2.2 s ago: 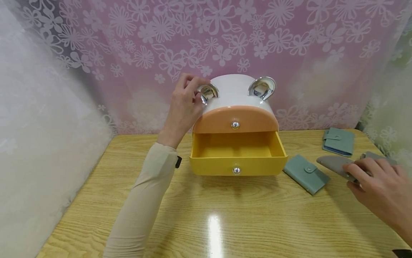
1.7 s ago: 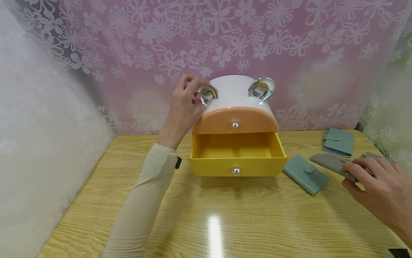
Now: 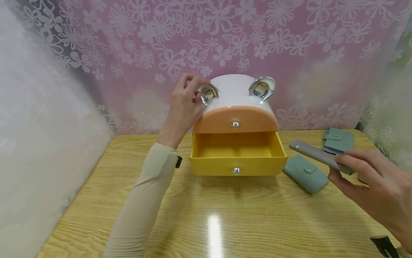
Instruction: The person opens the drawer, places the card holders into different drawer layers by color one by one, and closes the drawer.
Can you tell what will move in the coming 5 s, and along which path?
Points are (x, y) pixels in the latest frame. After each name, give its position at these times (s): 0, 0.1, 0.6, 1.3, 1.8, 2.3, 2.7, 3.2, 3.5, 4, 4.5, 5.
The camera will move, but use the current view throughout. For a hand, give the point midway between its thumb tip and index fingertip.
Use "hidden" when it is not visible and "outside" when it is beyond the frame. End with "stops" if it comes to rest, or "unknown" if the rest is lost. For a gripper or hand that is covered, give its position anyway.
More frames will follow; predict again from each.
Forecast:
gray card holder with rounded snap tab: (321, 156) (320, 155) (309, 150) (290, 145) (273, 143) (259, 141) (253, 140) (242, 141) (244, 142) (248, 141) (253, 146) (251, 147)
right hand: (341, 166) (341, 166) (329, 165) (308, 161) (289, 158) (271, 153) (264, 148) (253, 142) (254, 140) (254, 139) (252, 150) (251, 145)

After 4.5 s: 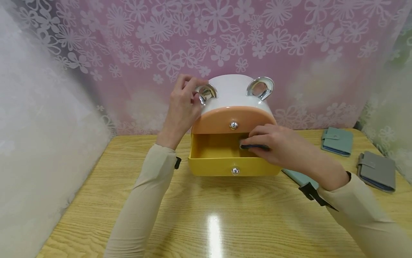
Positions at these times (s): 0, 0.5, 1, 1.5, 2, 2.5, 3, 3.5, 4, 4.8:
gray card holder with strap: (377, 171) (377, 171) (377, 171) (377, 171) (377, 171) (377, 171) (377, 171) (377, 171) (377, 171) (361, 170)
right hand: (251, 150) (250, 145) (265, 140) (289, 137) (314, 142) (330, 147) (340, 154) (350, 165) (350, 167) (361, 172)

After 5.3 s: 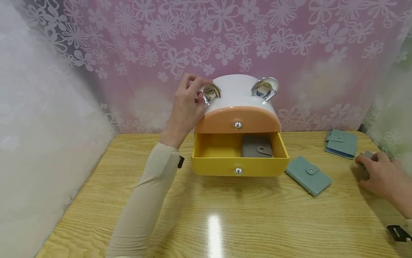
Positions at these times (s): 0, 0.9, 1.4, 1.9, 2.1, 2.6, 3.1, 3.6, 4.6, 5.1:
gray card holder with strap: (366, 164) (357, 148) (351, 137) (348, 133) (347, 132) (340, 130) (332, 126) (323, 122) hidden hidden
right hand: (365, 172) (370, 152) (367, 143) (363, 141) (360, 141) (353, 141) (344, 138) (335, 138) (312, 145) (302, 147)

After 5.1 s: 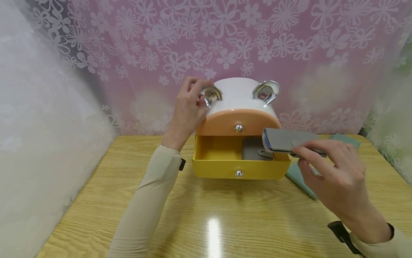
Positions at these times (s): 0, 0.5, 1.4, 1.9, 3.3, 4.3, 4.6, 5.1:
gray card holder with strap: (290, 141) (281, 143) (261, 143) (250, 142) (239, 151) (228, 150) stops
right hand: (303, 154) (293, 154) (272, 152) (262, 149) (252, 148) (242, 168) (241, 175) (239, 179)

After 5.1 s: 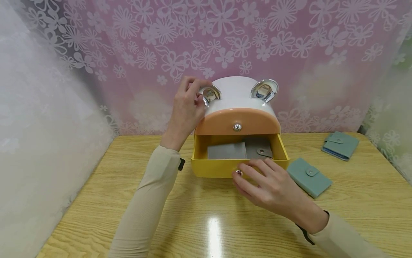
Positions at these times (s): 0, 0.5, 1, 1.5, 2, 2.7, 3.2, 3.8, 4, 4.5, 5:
yellow drawer with silver knob: (238, 163) (238, 162) (237, 160) (236, 158) (236, 155) (236, 152) (235, 150) (235, 148) (235, 147) stops
right hand: (238, 178) (241, 175) (241, 172) (241, 170) (239, 167) (238, 164) (237, 161) (237, 158) stops

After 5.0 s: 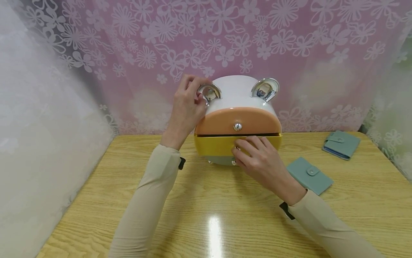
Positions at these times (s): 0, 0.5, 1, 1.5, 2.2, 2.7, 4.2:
right hand: (238, 154) (238, 152) (238, 150) (238, 149) (239, 149) (239, 151) (236, 168)

